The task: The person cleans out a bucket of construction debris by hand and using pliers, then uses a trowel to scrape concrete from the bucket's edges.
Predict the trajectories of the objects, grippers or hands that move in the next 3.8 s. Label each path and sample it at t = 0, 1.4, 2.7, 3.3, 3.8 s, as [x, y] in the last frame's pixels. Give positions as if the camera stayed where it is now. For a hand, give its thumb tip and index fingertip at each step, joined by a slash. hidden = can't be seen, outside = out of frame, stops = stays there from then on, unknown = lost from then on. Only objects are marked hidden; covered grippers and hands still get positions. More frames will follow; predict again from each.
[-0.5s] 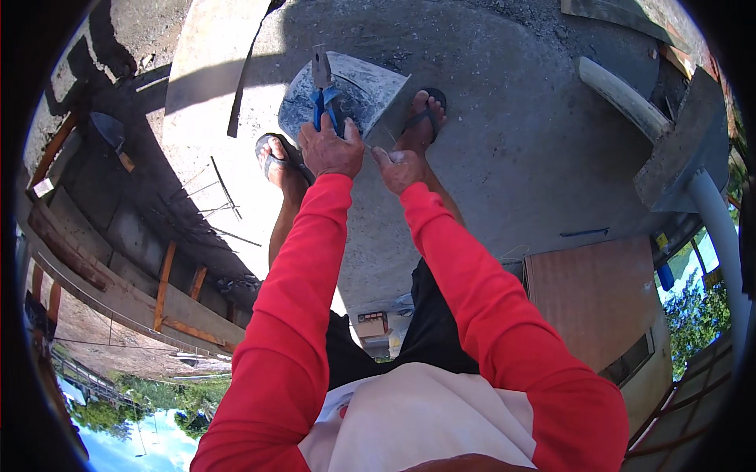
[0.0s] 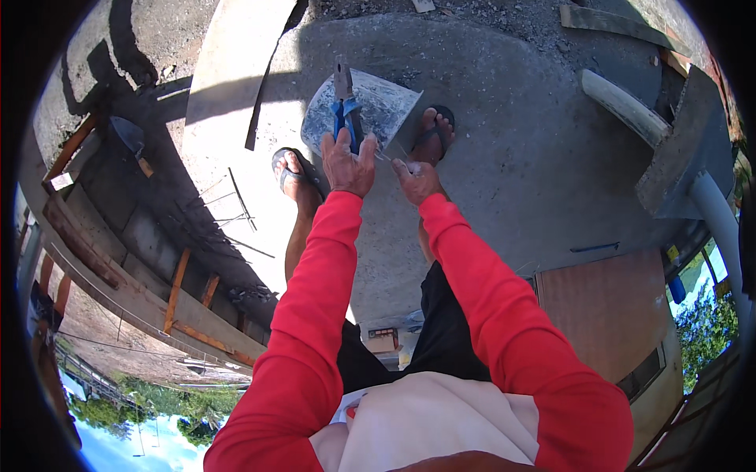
blue-handled pliers: [345, 104] [337, 88] [293, 186] [266, 232] [239, 312]
cracked cement-stained plastic bucket: [364, 112] [369, 125] [352, 127] [332, 137] [236, 240]
left hand: [370, 136]/[347, 132] [346, 124]/[331, 100] [304, 216]/[305, 203] [278, 263]/[284, 251] [255, 331]/[260, 326]
right hand: [396, 162]/[407, 178] [389, 149]/[407, 123] [377, 149]/[400, 120] [353, 171]/[364, 138] [263, 262]/[268, 250]

